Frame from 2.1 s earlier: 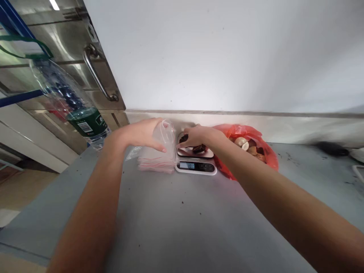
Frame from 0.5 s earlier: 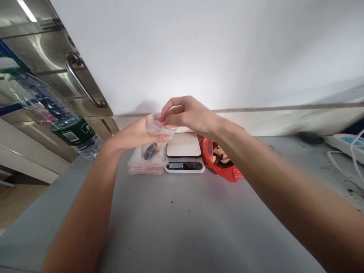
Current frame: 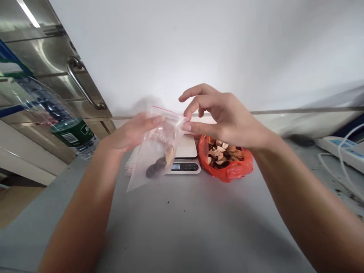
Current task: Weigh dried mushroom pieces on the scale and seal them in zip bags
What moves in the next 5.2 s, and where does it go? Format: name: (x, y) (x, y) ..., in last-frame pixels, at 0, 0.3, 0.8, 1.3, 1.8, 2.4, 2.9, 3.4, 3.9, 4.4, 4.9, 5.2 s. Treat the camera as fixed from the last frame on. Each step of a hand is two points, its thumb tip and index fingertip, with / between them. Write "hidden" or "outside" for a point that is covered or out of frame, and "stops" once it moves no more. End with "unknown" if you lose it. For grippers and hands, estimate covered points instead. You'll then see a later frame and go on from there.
portion of dark and tan dried mushroom pieces: (161, 164) (195, 161) (204, 158) (199, 161) (195, 165) (191, 163) (189, 157) (193, 165) (190, 158) (182, 164) (221, 174) (271, 115)
left hand: (174, 118)/(178, 130) (192, 133)/(188, 138) (192, 116)/(187, 127) (196, 124)/(193, 133) (201, 127)/(198, 140) (192, 128)/(192, 135) (189, 125)/(188, 133) (197, 134)/(192, 144) (181, 130)/(174, 139) (188, 136)/(181, 141) (201, 121)/(196, 132) (214, 141)/(209, 147)
right hand: (176, 131)/(188, 128) (199, 128)/(211, 132) (213, 134)/(229, 132) (203, 135)/(211, 138) (196, 136)/(203, 141) (195, 134)/(201, 141) (197, 132)/(203, 140) (195, 137)/(198, 145) (217, 132)/(216, 137) (212, 153)/(198, 137) (234, 153)/(234, 163) (292, 115)/(276, 117)

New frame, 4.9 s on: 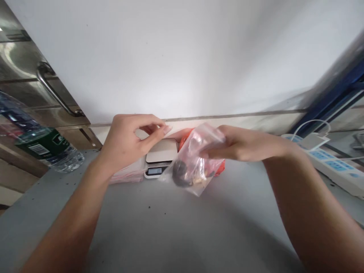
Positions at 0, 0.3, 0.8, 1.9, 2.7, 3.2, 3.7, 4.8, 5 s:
clear zip bag: (196, 159) (250, 118) (240, 159) (228, 155) stops
portion of dark and tan dried mushroom pieces: (188, 175) (234, 120) hidden hidden hidden hidden (222, 146) stops
portion of pale dried mushroom pieces: hidden hidden hidden (195, 154) (208, 141) (165, 143) (159, 150) (155, 151) (155, 151)
left hand: (169, 128)/(167, 138) (185, 146)/(183, 151) (206, 174)/(206, 168) (184, 169)/(186, 169) (172, 160)/(176, 159) (145, 150)/(147, 145) (153, 156)/(154, 153) (137, 150)/(139, 142) (137, 150)/(139, 142)
right hand: (198, 156)/(200, 164) (247, 120)/(238, 122) (226, 152)/(220, 147) (194, 167)/(189, 149) (205, 146)/(202, 147) (169, 147)/(162, 143) (168, 153)/(161, 143) (173, 142)/(173, 146) (173, 145)/(173, 147)

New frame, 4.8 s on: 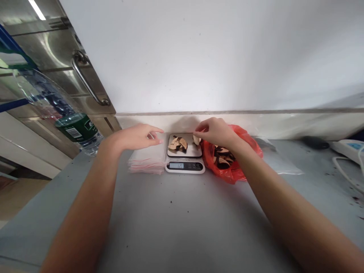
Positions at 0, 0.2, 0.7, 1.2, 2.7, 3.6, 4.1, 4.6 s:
pale dried mushroom piece: (197, 140) (197, 139) (197, 129) (198, 132) (228, 147) hidden hidden hidden
dark dried mushroom piece: hidden hidden hidden hidden (222, 133) (189, 142) stops
small dark dried mushroom piece: hidden hidden hidden hidden hidden (193, 146) (200, 137) (203, 135)
left hand: (160, 141)/(161, 133) (160, 141)/(160, 133) (160, 142)/(161, 134) (161, 144)/(162, 135) (161, 146)/(164, 136) (164, 148)/(166, 137) (163, 148)/(166, 138) (148, 160)/(156, 149)
right hand: (199, 136)/(199, 140) (198, 140)/(197, 142) (193, 134)/(193, 129) (195, 135)/(193, 130) (230, 136)/(241, 134) (200, 146)/(186, 141) (207, 139)/(198, 139) (210, 137)/(198, 136)

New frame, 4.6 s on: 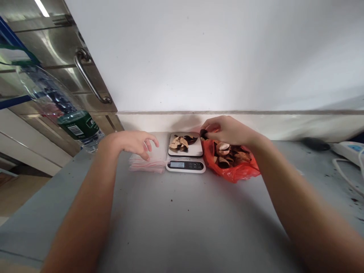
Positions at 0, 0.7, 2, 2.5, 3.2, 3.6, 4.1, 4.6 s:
clear zip bag: (148, 153) (148, 143) (152, 141) (153, 144) (155, 147) (154, 148) (154, 152) (166, 146)
portion of pale dried mushroom pieces: (180, 143) (180, 143) (180, 143) (183, 142) (178, 131) (150, 152) (154, 157) (167, 153)
left hand: (149, 159)/(157, 148) (157, 141)/(158, 136) (166, 147)/(168, 117) unknown
right hand: (211, 137)/(199, 136) (196, 133)/(186, 128) (183, 128)/(185, 122) (182, 149)/(175, 146) (177, 137)/(172, 138) (187, 128)/(181, 128) (195, 142)/(187, 140) (191, 136)/(190, 135)

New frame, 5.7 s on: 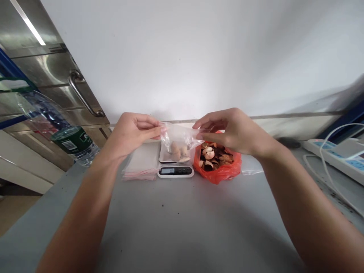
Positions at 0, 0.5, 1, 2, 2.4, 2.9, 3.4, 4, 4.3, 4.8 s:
clear zip bag: (180, 143) (179, 152) (179, 153) (178, 143) (179, 142) (180, 143) (184, 144) (200, 138) (258, 115) (257, 151)
portion of pale dried mushroom pieces: (179, 151) (177, 160) (177, 160) (176, 154) (176, 151) (177, 152) (178, 158) (186, 150) (227, 122) (243, 143)
left hand: (168, 129)/(165, 131) (180, 135)/(181, 139) (179, 136)/(179, 143) (164, 123)/(165, 129) (164, 123)/(163, 129) (166, 127)/(166, 131) (184, 138)/(178, 126) (195, 137)/(188, 130) (211, 134)/(207, 117) (224, 159)/(222, 155)
right hand: (195, 137)/(194, 136) (178, 140)/(187, 145) (171, 142)/(180, 147) (189, 135)/(197, 139) (194, 135)/(203, 139) (199, 136)/(207, 140) (193, 140)/(208, 144) (211, 152)/(211, 146) (253, 124)/(261, 122) (263, 147)/(255, 137)

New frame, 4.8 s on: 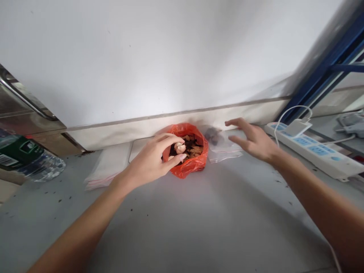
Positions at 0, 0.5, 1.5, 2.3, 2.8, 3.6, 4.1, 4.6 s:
clear zip bag: (222, 141) (215, 145) (193, 149) stops
clear zip bag: hidden hidden hidden hidden hidden (105, 171) (105, 168) (98, 163)
portion of brown dried mushroom pieces: hidden hidden (178, 146) (150, 142) (145, 149) (140, 151) stops
left hand: (185, 155)/(185, 151) (177, 155)/(178, 153) (152, 152)/(159, 148) (119, 151)/(124, 147) (113, 161)/(125, 151) (109, 167)/(119, 162) (99, 182)/(114, 172) (101, 164)/(109, 160)
right hand: (225, 137)/(220, 128) (205, 136)/(199, 135) (181, 150)/(176, 152) (153, 149)/(149, 146) (138, 150)/(143, 147) (146, 131)/(148, 136) (163, 143)/(167, 140) (162, 140)/(163, 138)

